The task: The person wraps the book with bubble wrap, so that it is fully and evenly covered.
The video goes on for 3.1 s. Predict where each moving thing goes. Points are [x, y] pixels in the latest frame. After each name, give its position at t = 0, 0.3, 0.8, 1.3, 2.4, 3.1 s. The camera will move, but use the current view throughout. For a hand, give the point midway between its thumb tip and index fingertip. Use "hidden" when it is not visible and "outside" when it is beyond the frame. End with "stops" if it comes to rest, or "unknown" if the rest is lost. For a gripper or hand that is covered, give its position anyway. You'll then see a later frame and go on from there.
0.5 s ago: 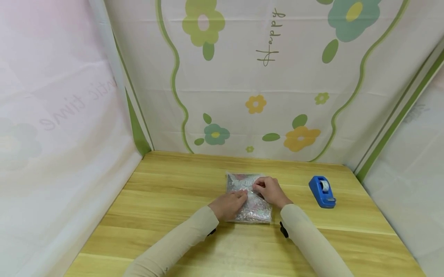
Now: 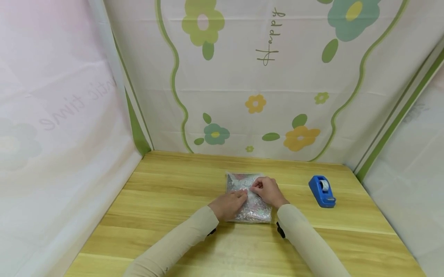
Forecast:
right hand: [251, 191] [251, 191] [252, 191] [258, 200] [257, 207] unknown

